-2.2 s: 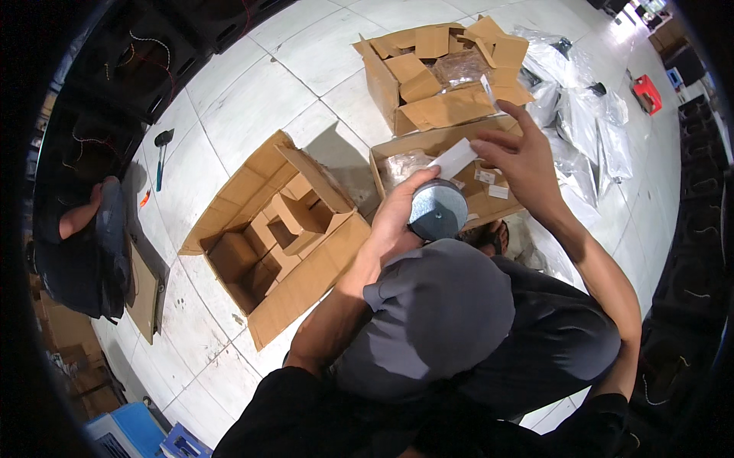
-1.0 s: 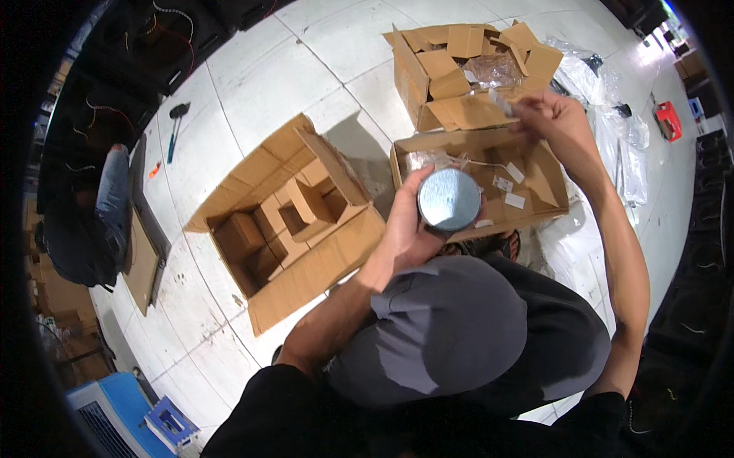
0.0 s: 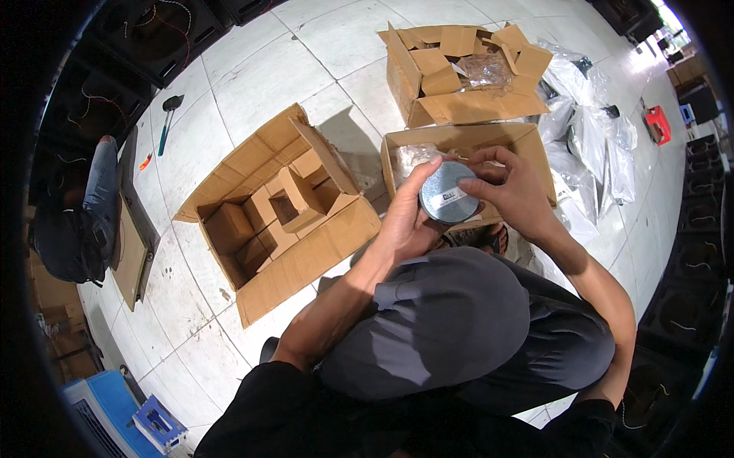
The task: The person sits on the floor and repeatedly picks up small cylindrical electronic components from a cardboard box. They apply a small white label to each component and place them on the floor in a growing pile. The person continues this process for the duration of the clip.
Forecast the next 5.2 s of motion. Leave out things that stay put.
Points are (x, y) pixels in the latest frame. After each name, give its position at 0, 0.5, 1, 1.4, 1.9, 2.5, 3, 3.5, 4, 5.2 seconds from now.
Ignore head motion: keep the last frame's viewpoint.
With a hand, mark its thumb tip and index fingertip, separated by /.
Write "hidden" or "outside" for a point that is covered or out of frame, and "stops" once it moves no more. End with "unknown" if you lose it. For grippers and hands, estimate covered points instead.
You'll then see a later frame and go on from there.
round black speaker driver with silver back: (450, 192) (450, 194) (441, 167) (553, 178) (556, 342) (523, 330) hidden hidden hidden hidden
folded cardboard insert: (292, 200) (292, 200) (292, 200) (292, 200) (292, 200) (292, 200) (292, 200) (292, 200) (291, 200) (459, 51)
left hand: (433, 157)/(454, 160) (419, 155)/(452, 161) (397, 139)/(426, 151) (420, 128)/(440, 148) (383, 113)/(413, 132) (354, 114)/(384, 126) (375, 140)/(387, 145) (252, 197)/(252, 197) (276, 210)/(269, 196) (439, 56)/(424, 54)
right hand: (466, 187)/(474, 160) (450, 192)/(453, 164) (432, 215)/(443, 143) (537, 203)/(566, 167) (546, 342)/(553, 345) (512, 340)/(529, 339) (564, 325)/(572, 319) (607, 197)/(605, 184) (513, 218)/(514, 205) (529, 205)/(526, 197)

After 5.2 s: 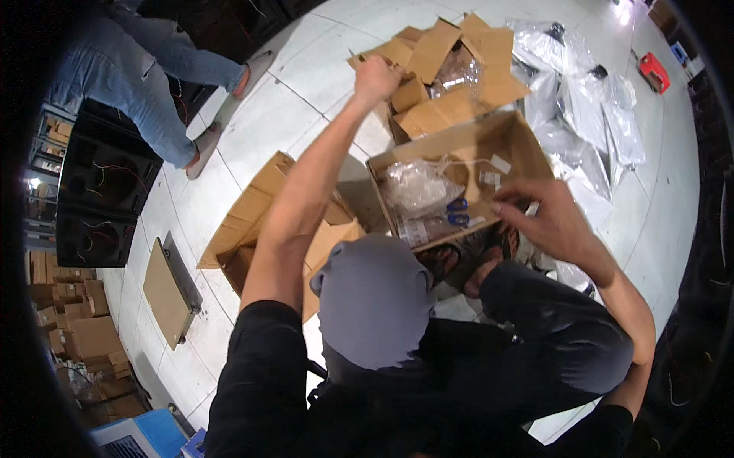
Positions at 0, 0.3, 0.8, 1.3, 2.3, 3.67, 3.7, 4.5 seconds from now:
folded cardboard insert: hidden hidden (259, 262) (249, 264) (306, 238) (304, 235) (305, 235) (299, 244)
left hand: (402, 70)/(390, 72) (313, 151)/(315, 151) (265, 249)/(248, 256) (254, 245)/(228, 263) (312, 231)/(278, 234) (301, 251)/(296, 235) (299, 249)/(296, 236) (291, 255)/(292, 260)
right hand: (503, 204)/(502, 195) (548, 155)/(543, 153) (541, 162)/(535, 162) (536, 171)/(531, 173) (531, 170)/(527, 172) (537, 169)/(533, 170) stops

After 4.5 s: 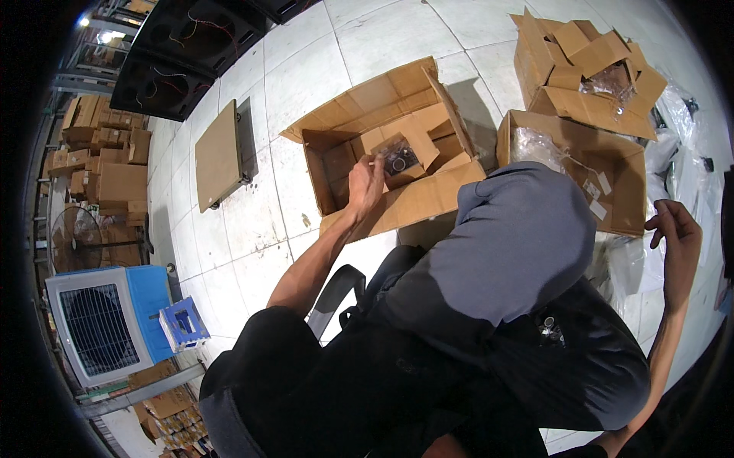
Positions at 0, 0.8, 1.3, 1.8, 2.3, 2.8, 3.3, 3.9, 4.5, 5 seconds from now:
round black speaker driver with silver back: (398, 161) (398, 161) (398, 161) (398, 161) (398, 161) (398, 161) (398, 161) (404, 158) (473, 121) (635, 201)
small clear plastic bag: (393, 153) (396, 161) (395, 116) (595, 2) hidden hidden hidden hidden hidden hidden
left hand: (388, 161)/(383, 167) (400, 176)/(387, 136) (407, 141)/(390, 97) outside (591, 40)/(569, 34) (589, 26)/(571, 16) (387, 128)/(381, 127) (393, 165)/(390, 158) (450, 143)/(440, 108) (522, 155)/(516, 128)
right hand: (660, 206)/(653, 206) (662, 209)/(655, 211) (653, 209)/(646, 210) (653, 209)/(646, 211) (644, 215)/(639, 213) (645, 203)/(640, 198) (660, 213)/(653, 213) (662, 207)/(654, 209) (652, 180)/(632, 165) (656, 180)/(634, 178)

